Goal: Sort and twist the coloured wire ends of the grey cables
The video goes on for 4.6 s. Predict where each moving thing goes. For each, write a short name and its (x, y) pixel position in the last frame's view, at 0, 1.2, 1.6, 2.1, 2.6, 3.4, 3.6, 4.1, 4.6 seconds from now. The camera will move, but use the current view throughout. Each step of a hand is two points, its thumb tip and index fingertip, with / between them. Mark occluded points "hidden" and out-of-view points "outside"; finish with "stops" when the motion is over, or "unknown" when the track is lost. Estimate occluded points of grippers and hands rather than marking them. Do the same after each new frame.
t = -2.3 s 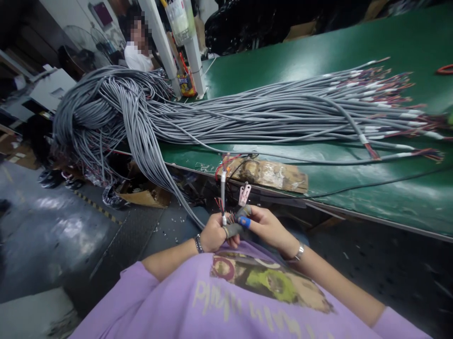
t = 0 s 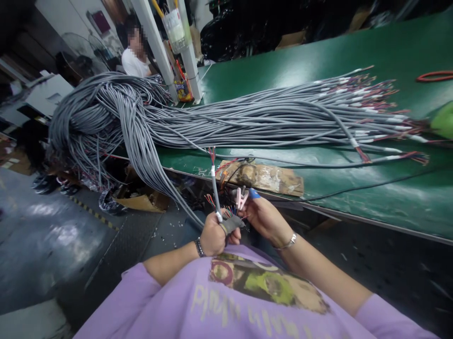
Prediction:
left hand: (243, 216)/(235, 225) (242, 219)/(233, 229) (236, 215)/(229, 226) (240, 213)/(233, 221) (242, 212)/(233, 222) (233, 212)/(230, 220) (236, 211)/(231, 219) (238, 211)/(230, 219) (234, 215)/(228, 223)
right hand: (247, 190)/(240, 201) (240, 216)/(242, 219) (239, 215)/(242, 219) (247, 193)/(238, 205) (241, 188)/(237, 195) (243, 190)/(235, 193) (244, 188)/(235, 195) (244, 187)/(235, 194) (247, 192)/(236, 195)

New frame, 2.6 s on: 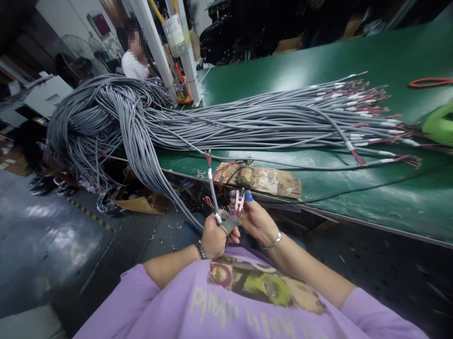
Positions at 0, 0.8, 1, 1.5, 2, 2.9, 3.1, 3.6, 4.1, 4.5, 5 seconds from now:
grey cables with coloured wire ends: (218, 218) (213, 218) (215, 217) (216, 217) (212, 222) (216, 219) (213, 221) (218, 231) (212, 236) (217, 229) (218, 225)
left hand: (240, 214)/(232, 224) (232, 214)/(228, 222) (234, 213)/(230, 222) (236, 213)/(229, 221) (233, 217)/(227, 226) (236, 214)/(228, 223) (231, 219)/(228, 227) (235, 236)/(234, 245) (222, 232)/(225, 232) (243, 230)/(237, 228) (242, 228)/(232, 232)
right hand: (240, 190)/(236, 197) (242, 192)/(234, 195) (243, 190)/(234, 197) (242, 189)/(234, 196) (246, 194)/(235, 197) (248, 190)/(235, 196) (248, 194)/(240, 201) (241, 219)/(238, 223) (240, 232)/(237, 236) (222, 244)/(228, 248) (232, 228)/(237, 225)

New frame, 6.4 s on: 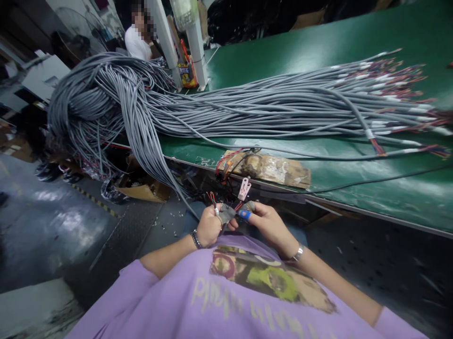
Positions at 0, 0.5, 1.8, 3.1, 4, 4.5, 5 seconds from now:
grey cables with coloured wire ends: (217, 212) (219, 213) (217, 211) (214, 211) (221, 203) stops
right hand: (238, 211)/(241, 217) (243, 212)/(241, 213) (237, 209)/(238, 212) (237, 208)/(241, 212) (247, 175)/(237, 186) (245, 175)/(240, 182) (252, 175)/(238, 185)

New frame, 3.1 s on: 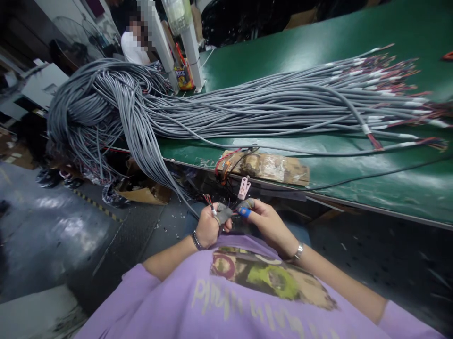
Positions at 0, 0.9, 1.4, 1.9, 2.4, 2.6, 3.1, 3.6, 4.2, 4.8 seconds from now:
grey cables with coloured wire ends: (215, 212) (222, 203) (223, 203) (223, 204) (219, 206) (220, 205) (221, 205) (218, 209) (221, 210) (218, 214)
left hand: (235, 208)/(228, 217) (234, 207)/(232, 211) (236, 208)/(233, 211) (236, 208)/(235, 212) (235, 207)/(234, 213) (237, 207)/(236, 211) (236, 205)/(236, 211) (240, 208)/(234, 216) (245, 206)/(236, 215) (245, 213)/(233, 220)
right hand: (238, 207)/(242, 212) (247, 174)/(237, 186) (244, 175)/(240, 182) (251, 174)/(238, 185) (244, 179)/(238, 185) (242, 179)/(236, 184) (245, 177)/(236, 183) (250, 181)/(239, 186) (245, 182)/(238, 185) (240, 212)/(239, 211)

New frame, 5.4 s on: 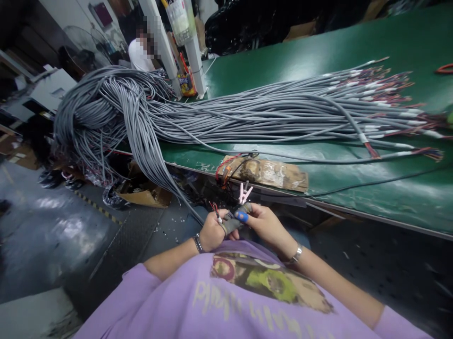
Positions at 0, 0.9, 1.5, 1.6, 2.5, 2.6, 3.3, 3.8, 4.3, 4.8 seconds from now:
grey cables with coloured wire ends: (219, 219) (215, 216) (222, 210) (223, 210) (220, 213) (221, 212) (218, 214) (218, 211) stops
left hand: (246, 221)/(235, 228) (237, 212)/(229, 219) (243, 210)/(238, 215) (244, 210)/(238, 216) (244, 209)/(236, 217) (245, 209)/(237, 217) (242, 212)/(235, 219) (240, 208)/(234, 214) stops
right hand: (234, 213)/(240, 218) (255, 194)/(246, 206) (244, 183)/(238, 190) (244, 182)/(239, 190) unknown

